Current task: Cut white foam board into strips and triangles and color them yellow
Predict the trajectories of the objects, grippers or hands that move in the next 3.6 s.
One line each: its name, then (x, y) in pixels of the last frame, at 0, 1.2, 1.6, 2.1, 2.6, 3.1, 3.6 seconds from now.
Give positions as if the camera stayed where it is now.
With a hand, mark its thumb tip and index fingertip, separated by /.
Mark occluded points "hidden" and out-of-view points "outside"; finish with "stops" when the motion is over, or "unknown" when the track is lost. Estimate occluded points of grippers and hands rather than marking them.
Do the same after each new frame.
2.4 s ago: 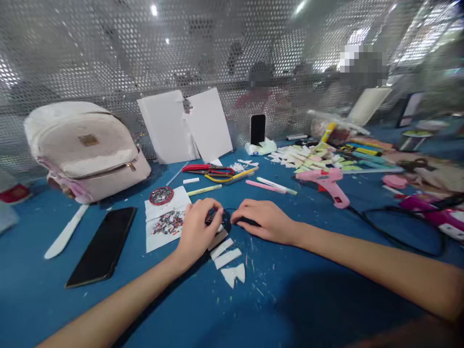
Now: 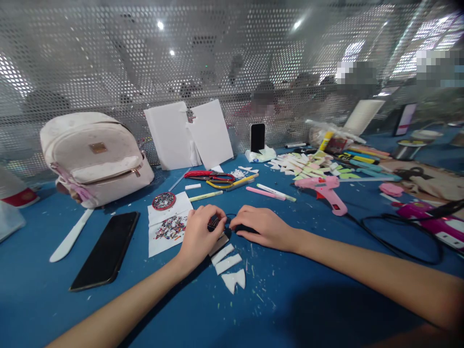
pink hot glue gun: (326, 189) (326, 178) (322, 171) (321, 173) (321, 175) (321, 177) (327, 176)
right hand: (238, 232)/(232, 230) (338, 185)/(337, 204) (332, 181)/(323, 181) (331, 184)/(329, 180) (330, 178)/(339, 185) (324, 181)/(338, 188) (327, 179)/(342, 187)

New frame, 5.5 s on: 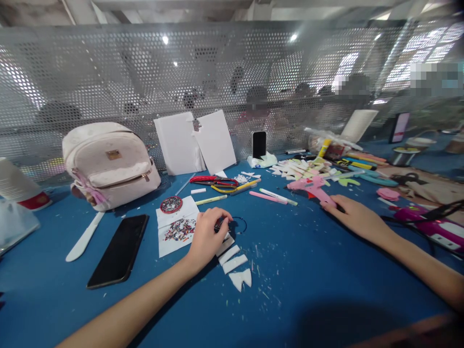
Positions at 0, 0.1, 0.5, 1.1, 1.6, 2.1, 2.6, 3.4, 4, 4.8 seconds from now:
thin black cord loop: (239, 223) (239, 223) (239, 224) (235, 224) (231, 220) stops
left hand: (227, 219)/(233, 223) (227, 219)/(233, 222) (227, 222)/(233, 223) (230, 226)/(226, 229) (227, 224)/(223, 230) (227, 225)/(229, 229) (225, 220)/(221, 224) (225, 224)/(222, 228) (226, 218)/(222, 231) unknown
right hand: (321, 205)/(330, 210) (321, 205)/(330, 209) (334, 215)/(341, 212) (241, 236)/(240, 231) (237, 226)/(239, 227) (236, 223)/(236, 223) (236, 220)/(234, 221) (236, 220)/(234, 222) (236, 220)/(234, 223) (238, 217)/(237, 221)

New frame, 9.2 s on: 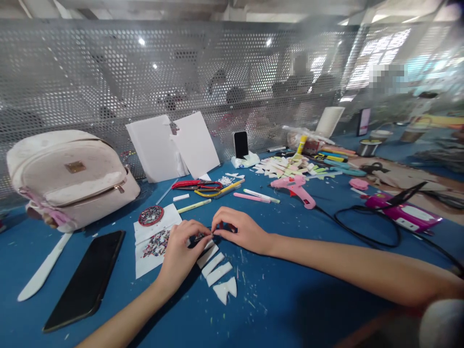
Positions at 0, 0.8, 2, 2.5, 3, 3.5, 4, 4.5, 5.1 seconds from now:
scissors with red and yellow handles: (205, 188) (205, 188) (205, 188) (205, 188) (205, 188) (205, 188) (208, 184) (216, 184) (226, 219)
thin black cord loop: (212, 233) (213, 234) (217, 232) (217, 231) (210, 230) (210, 228) (210, 228) (210, 228) (204, 225)
left hand: (212, 234)/(213, 239) (212, 235)/(212, 238) (209, 232)/(211, 238) (208, 232)/(210, 237) (206, 223)/(204, 217) (203, 227)/(203, 232) (203, 227)/(203, 232) (204, 226)/(202, 231) (196, 221)/(197, 225)

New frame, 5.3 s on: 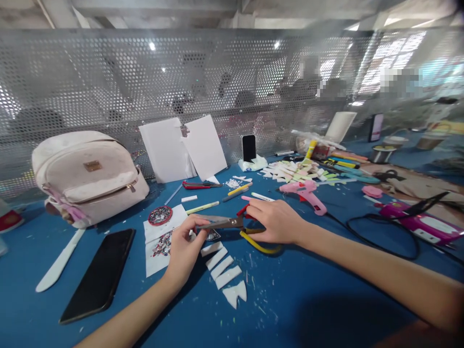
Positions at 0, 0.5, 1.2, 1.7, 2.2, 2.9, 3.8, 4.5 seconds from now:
scissors with red and yellow handles: (239, 223) (238, 225) (237, 225) (237, 224) (252, 215) (265, 218) stops
right hand: (243, 233)/(250, 218) (243, 235)/(250, 217) (244, 234)/(251, 216) (243, 233)/(250, 218) (258, 218)/(267, 216) (215, 230)/(212, 230) (216, 232)/(216, 232) (216, 230)/(218, 232)

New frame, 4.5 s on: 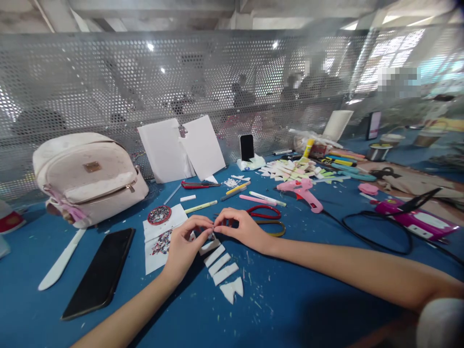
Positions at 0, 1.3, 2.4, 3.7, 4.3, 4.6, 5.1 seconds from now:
scissors with red and yellow handles: (262, 216) (238, 193) (226, 224) stops
left hand: (212, 228)/(213, 229) (206, 223)/(198, 227) (209, 229)/(192, 227) (209, 226)/(192, 227) (208, 226)/(190, 221) stops
right hand: (213, 228)/(215, 229) (240, 202)/(250, 198) (226, 233)/(234, 215) (226, 236)/(236, 220) (230, 230)/(236, 212) stops

